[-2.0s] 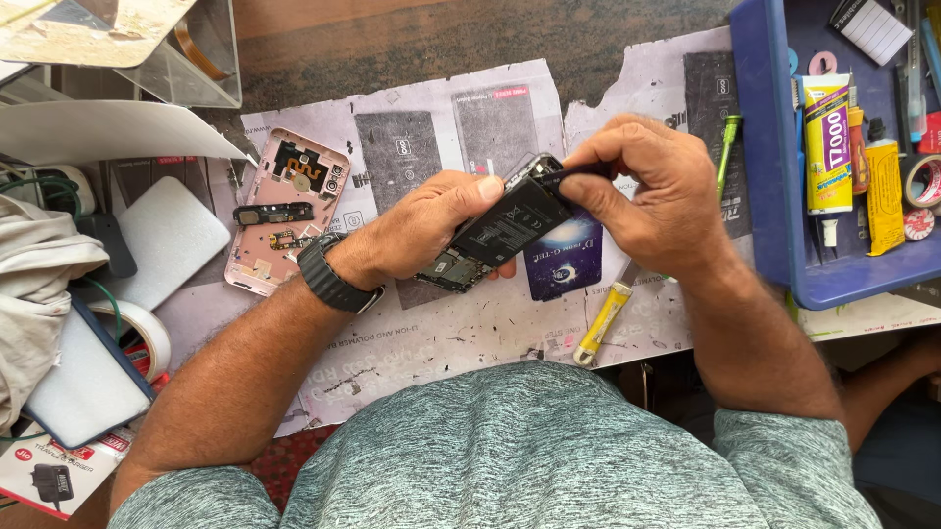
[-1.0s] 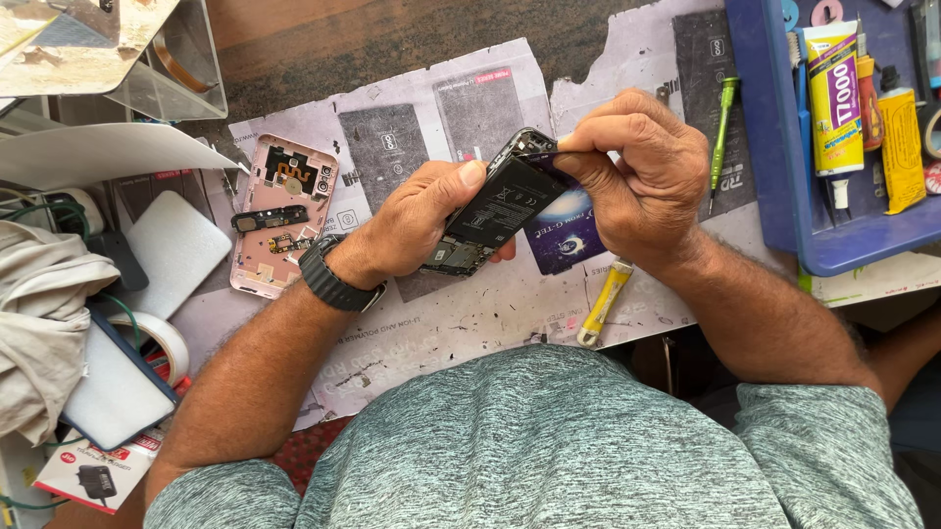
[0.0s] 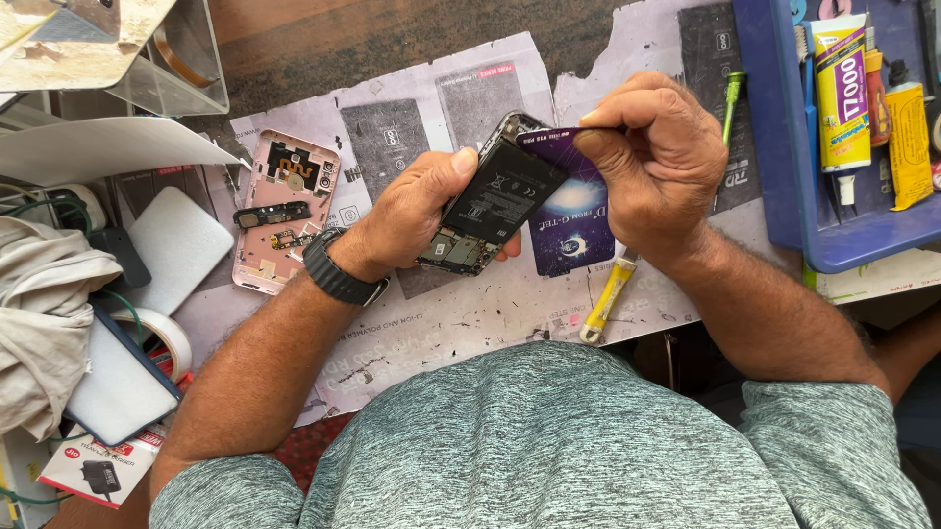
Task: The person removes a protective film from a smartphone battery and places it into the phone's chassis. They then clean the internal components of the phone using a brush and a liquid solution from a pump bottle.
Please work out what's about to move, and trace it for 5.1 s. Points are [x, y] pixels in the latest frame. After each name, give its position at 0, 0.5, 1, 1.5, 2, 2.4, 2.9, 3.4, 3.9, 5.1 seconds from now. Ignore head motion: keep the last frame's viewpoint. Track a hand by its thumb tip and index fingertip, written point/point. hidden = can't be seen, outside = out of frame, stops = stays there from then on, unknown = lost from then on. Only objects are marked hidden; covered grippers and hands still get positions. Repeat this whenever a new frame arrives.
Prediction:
opened smartphone with black battery: [490, 197] [491, 200] [491, 201] [496, 200] [500, 202] [499, 203] [497, 212] [494, 212] [495, 215] [506, 221]
left hand: [466, 154]/[519, 206] [457, 148]/[524, 191] [465, 151]/[526, 202] [465, 155]/[524, 206] [471, 162]/[524, 213] [467, 161]/[527, 207] [471, 167]/[525, 216] [474, 170]/[523, 220] [480, 179]/[519, 226] [489, 194]/[535, 215]
right hand: [572, 135]/[595, 128] [575, 144]/[599, 132] [573, 142]/[598, 133] [575, 139]/[600, 130] [579, 135]/[604, 130] [575, 141]/[602, 133] [566, 163]/[581, 151] [560, 174]/[582, 160] [561, 167]/[584, 154] [562, 166]/[571, 158]

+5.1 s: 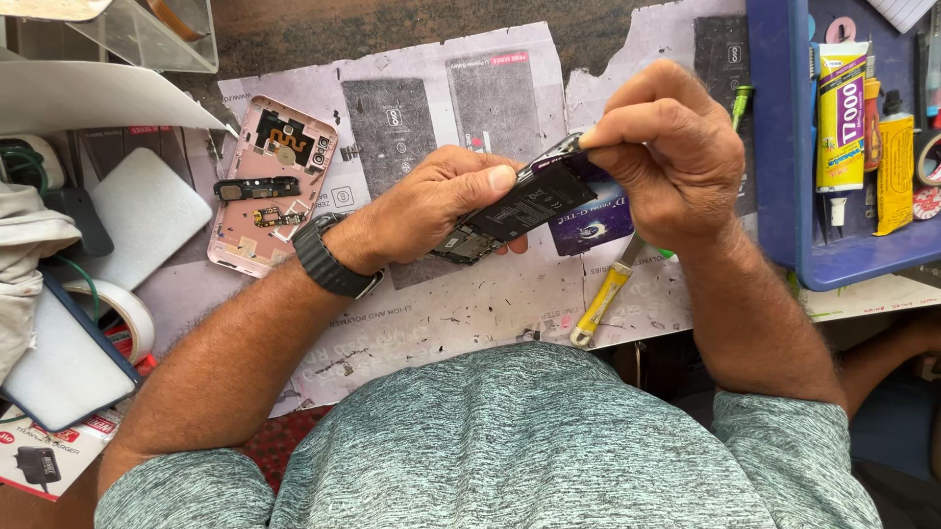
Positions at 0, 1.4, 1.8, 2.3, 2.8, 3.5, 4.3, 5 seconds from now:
opened smartphone with black battery: [518, 203] [497, 166] [497, 153] [491, 139] [488, 136] [488, 144] [515, 198] [525, 196]
purple galaxy-print plastic card: [591, 206] [570, 116] [572, 105] [562, 103] [561, 97] [558, 114] [585, 195] [583, 201]
left hand: [506, 172]/[544, 199] [462, 107]/[528, 142] [453, 99]/[536, 125] [447, 83]/[529, 116] [442, 80]/[526, 112] [454, 92]/[528, 124] [491, 142]/[541, 174] [502, 165]/[535, 189]
right hand: [584, 148]/[596, 139] [603, 111]/[605, 93] [615, 92]/[619, 89] [599, 98]/[611, 93] [596, 100]/[605, 98] [591, 102]/[601, 90] [617, 117]/[610, 106] [603, 148]/[626, 137]

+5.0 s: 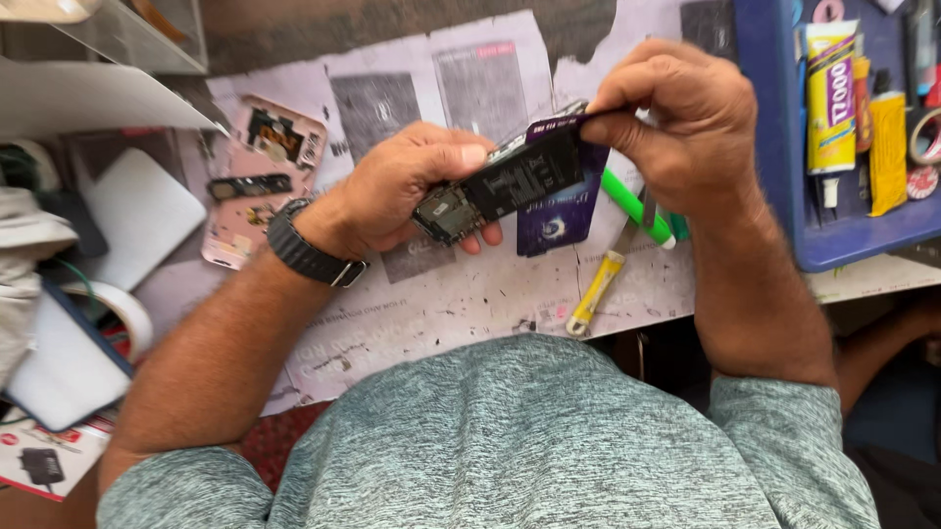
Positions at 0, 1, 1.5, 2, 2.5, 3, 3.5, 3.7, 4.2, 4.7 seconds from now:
opened smartphone with black battery: [503, 184] [504, 191] [501, 197] [501, 194] [488, 132] [477, 110] [476, 105] [480, 110] [483, 119] [487, 123]
purple galaxy-print plastic card: [562, 188] [560, 196] [560, 198] [552, 202] [557, 101] [549, 79] [531, 80] [536, 82] [543, 82] [573, 59]
left hand: [477, 152]/[513, 178] [492, 163]/[512, 194] [495, 167]/[515, 198] [495, 163]/[522, 191] [444, 101]/[510, 130] [394, 55]/[498, 100] [450, 132]/[489, 103] [457, 144]/[497, 116] [467, 129]/[503, 120] [474, 138]/[512, 120]
right hand: [580, 133]/[601, 121] [571, 130]/[581, 122] [559, 134]/[570, 126] [540, 139]/[549, 131] [604, 78]/[608, 30] [587, 100]/[582, 84] [567, 106]/[562, 90] [584, 100]/[581, 93] [580, 102]/[593, 104] [623, 70]/[631, 71]

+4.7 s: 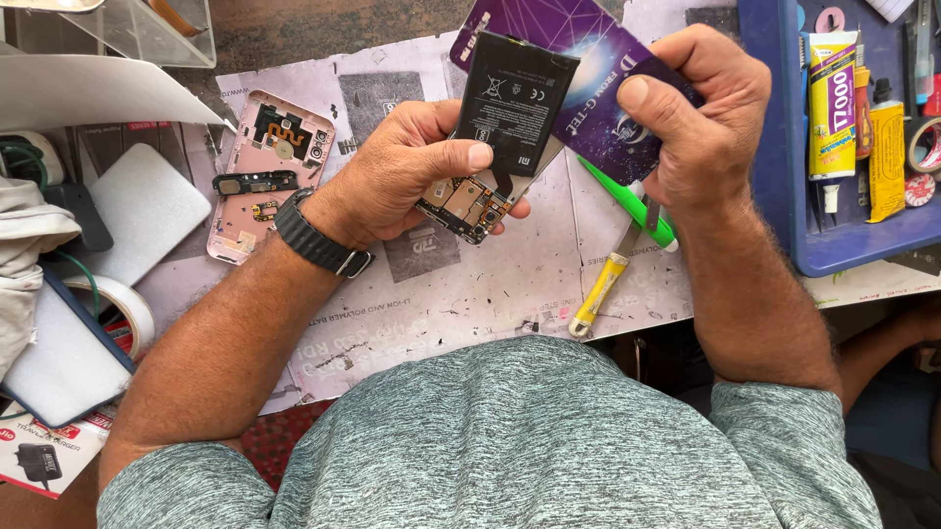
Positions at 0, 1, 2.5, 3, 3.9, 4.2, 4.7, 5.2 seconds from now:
opened smartphone with black battery: [497, 138] [506, 138] [531, 201] [541, 193] stops
purple galaxy-print plastic card: [579, 76] [605, 44] [622, 20] outside outside outside outside outside
left hand: [484, 152]/[521, 135] [481, 155]/[514, 137] [496, 210]/[472, 169] [597, 11]/[561, 10] outside outside outside outside
right hand: [629, 88]/[636, 89] [680, 48]/[655, 35] outside/[694, 32] outside/[707, 36] [690, 2]/[680, 10] [680, 8]/[672, 8] [664, 12]/[648, 27] [657, 23]/[647, 20]

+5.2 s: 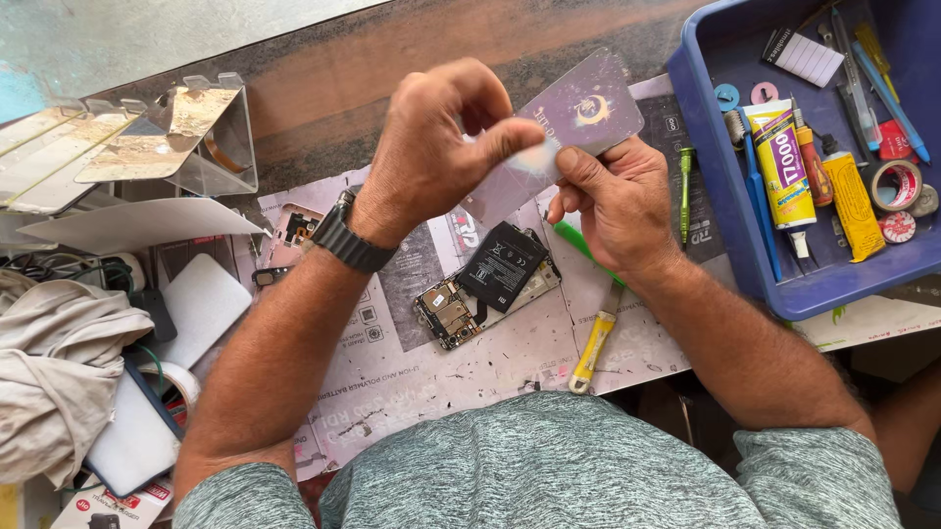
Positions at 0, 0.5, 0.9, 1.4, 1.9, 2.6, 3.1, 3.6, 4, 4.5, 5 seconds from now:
purple galaxy-print plastic card: [550, 137] [543, 136] [549, 124] [549, 134] [558, 128] [569, 128] [573, 147] [572, 185] [568, 179] [562, 183] [561, 183]
left hand: [531, 118]/[499, 122] [492, 92]/[477, 118] [464, 68]/[442, 101] [504, 129]/[497, 124] [440, 86]/[443, 105] [495, 143]/[487, 153] [418, 60]/[422, 94] [516, 182]/[501, 183] [491, 144]/[500, 181] [510, 174]/[509, 179] [500, 177]/[515, 189]
right hand: [569, 151]/[563, 149] [562, 151]/[558, 157] [577, 140]/[573, 143] [559, 163]/[556, 160] [578, 151]/[576, 153] [584, 147]/[582, 142] [570, 171]/[572, 164] [561, 186]/[566, 171] [574, 182]/[581, 166] [568, 188]/[575, 171] [563, 188]/[574, 172]

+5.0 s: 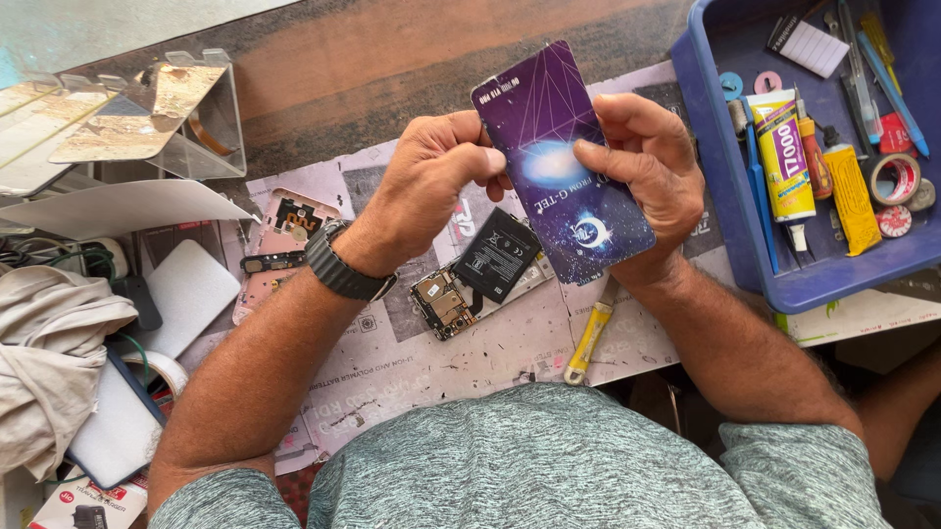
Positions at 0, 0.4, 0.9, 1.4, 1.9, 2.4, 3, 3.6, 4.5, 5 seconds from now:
purple galaxy-print plastic card: [562, 165] [559, 167] [543, 171] [548, 173] [543, 179] [537, 176] [530, 195] [528, 196] [626, 227] [849, 141]
left hand: [497, 156]/[513, 170] [504, 162]/[515, 166] [510, 161]/[503, 163] [492, 158]/[501, 157] [521, 201]/[521, 152] [461, 111]/[472, 156] [486, 79]/[499, 88] [432, 52]/[426, 90] [457, 136]/[482, 138] [453, 246]/[444, 201]
right hand: [563, 169]/[576, 153] [557, 173]/[571, 152] [543, 175]/[561, 152] [545, 182]/[560, 159] [537, 194]/[554, 164] [538, 197]/[553, 171] [535, 206]/[545, 180] [528, 214]/[539, 180] [640, 214]/[659, 186] [843, 164]/[863, 145]

